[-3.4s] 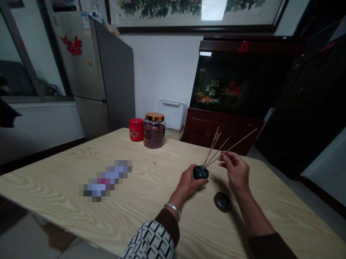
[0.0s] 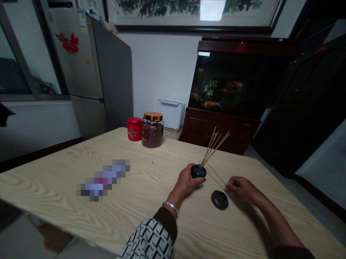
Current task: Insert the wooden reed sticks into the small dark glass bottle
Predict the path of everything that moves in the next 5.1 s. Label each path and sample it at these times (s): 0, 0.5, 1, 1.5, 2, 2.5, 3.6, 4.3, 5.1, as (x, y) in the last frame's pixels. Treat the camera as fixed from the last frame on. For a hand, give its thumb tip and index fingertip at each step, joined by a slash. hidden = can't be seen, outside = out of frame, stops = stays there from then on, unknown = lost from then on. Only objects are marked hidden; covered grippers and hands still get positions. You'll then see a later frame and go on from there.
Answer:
small dark glass bottle: (198, 173) (198, 174) (198, 174) (198, 174) (198, 173) (198, 163) (242, 209) (242, 209) (199, 162)
bundle of wooden reed sticks: (212, 148) (212, 148) (212, 148) (212, 148) (208, 146) (210, 139) (266, 140) (266, 140) (211, 137)
thin wooden reed stick: (234, 173) (252, 148) (230, 145) (213, 151) (217, 151) hidden hidden hidden hidden
left hand: (205, 180)/(198, 167) (205, 180)/(198, 167) (205, 180)/(198, 167) (205, 181)/(198, 167) (202, 185)/(194, 162) (192, 177)/(187, 160) unknown

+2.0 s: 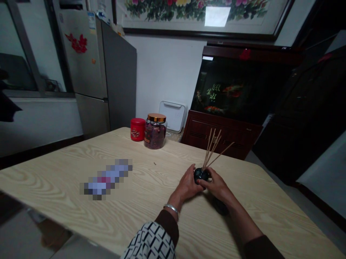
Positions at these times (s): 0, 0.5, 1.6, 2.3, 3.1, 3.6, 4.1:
small dark glass bottle: (201, 176) (200, 166) (258, 214) (258, 214) (202, 165) (202, 162) (202, 179)
bundle of wooden reed sticks: (211, 150) (213, 142) (281, 149) (281, 149) (214, 141) (212, 140) (233, 145)
left hand: (204, 188)/(196, 165) (195, 180)/(190, 162) unknown
right hand: (200, 180)/(202, 171) (198, 165)/(202, 160) unknown

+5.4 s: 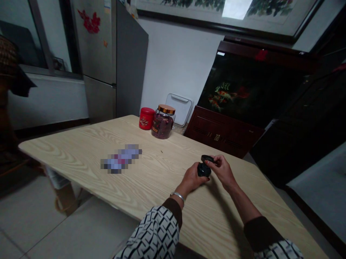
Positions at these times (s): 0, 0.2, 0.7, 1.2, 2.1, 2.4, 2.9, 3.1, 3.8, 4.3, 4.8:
bundle of wooden reed sticks: (236, 183) (236, 190) stops
left hand: (209, 180)/(204, 167) (209, 180)/(204, 166) (209, 180)/(204, 165) (209, 180)/(204, 166) (208, 179)/(204, 165) (207, 179)/(204, 165) (198, 176)/(194, 163) (199, 168)/(192, 177) (214, 127)/(212, 165) (207, 145)/(207, 158) (212, 180)/(207, 169)
right hand: (207, 161)/(214, 161) (208, 163)/(211, 153) (201, 161)/(210, 160) (207, 167)/(204, 153) (206, 167)/(208, 155) (205, 166)/(203, 158) (207, 165)/(210, 158) (228, 165)/(226, 172) (308, 156)/(286, 194) (244, 167)/(237, 177) (204, 160)/(211, 160)

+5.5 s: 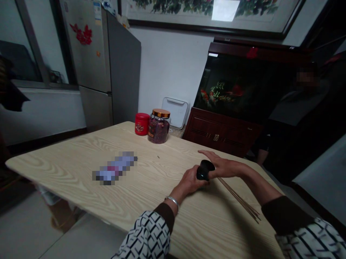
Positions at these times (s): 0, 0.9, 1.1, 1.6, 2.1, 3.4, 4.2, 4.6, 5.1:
dark round bottle lid: (207, 166) (210, 173) (213, 191) (207, 204) stops
thin wooden reed stick: hidden hidden hidden hidden (223, 181) (237, 150) (219, 152) stops
thin wooden reed stick: hidden hidden hidden hidden hidden hidden hidden (229, 185) (250, 158)
right hand: (203, 176)/(198, 153) (211, 177)/(210, 169) (217, 196)/(214, 188) (212, 216)/(209, 201) (227, 187)/(229, 189) (236, 151)/(236, 152) (233, 166)/(231, 167) (233, 187)/(232, 188) (247, 166)/(247, 167)

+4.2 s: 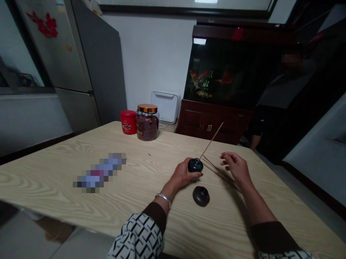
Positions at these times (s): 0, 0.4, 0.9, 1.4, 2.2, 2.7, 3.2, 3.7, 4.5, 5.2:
thin wooden reed stick: hidden (223, 173) (241, 144) (228, 137) (211, 142) (211, 142) (211, 142) (211, 142) (211, 142) hidden
thin wooden reed stick: hidden hidden hidden hidden (223, 174) (224, 177) (224, 174) (240, 148) (215, 140) (210, 142)
right hand: (224, 154)/(222, 155) (227, 175)/(226, 176) (238, 153)/(238, 154) (221, 142)/(222, 143) (227, 174)/(226, 176) (228, 178)/(227, 180) (229, 176)/(229, 178) (234, 153)/(235, 151) (204, 151)/(205, 152) (228, 180)/(225, 181)

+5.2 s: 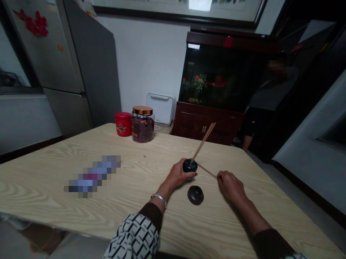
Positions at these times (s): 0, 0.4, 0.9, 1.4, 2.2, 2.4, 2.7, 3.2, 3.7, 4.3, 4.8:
thin wooden reed stick: (217, 177) (223, 164) (221, 139) (208, 142) (203, 141) hidden hidden hidden hidden hidden hidden
thin wooden reed stick: hidden hidden hidden hidden (215, 177) (215, 176) (229, 152) (216, 140) (203, 145) stops
thin wooden reed stick: hidden hidden hidden hidden hidden hidden (215, 182) (215, 182) (215, 182) (215, 177) (230, 141)
right hand: (220, 178)/(218, 180) (225, 167)/(224, 168) (213, 143)/(216, 143) (199, 150)/(201, 151) (219, 177)/(217, 180) (219, 177)/(218, 179) (230, 151)/(230, 148) (210, 143)/(212, 143) (205, 162)/(204, 162) (219, 177)/(216, 178) (219, 147)/(220, 146)

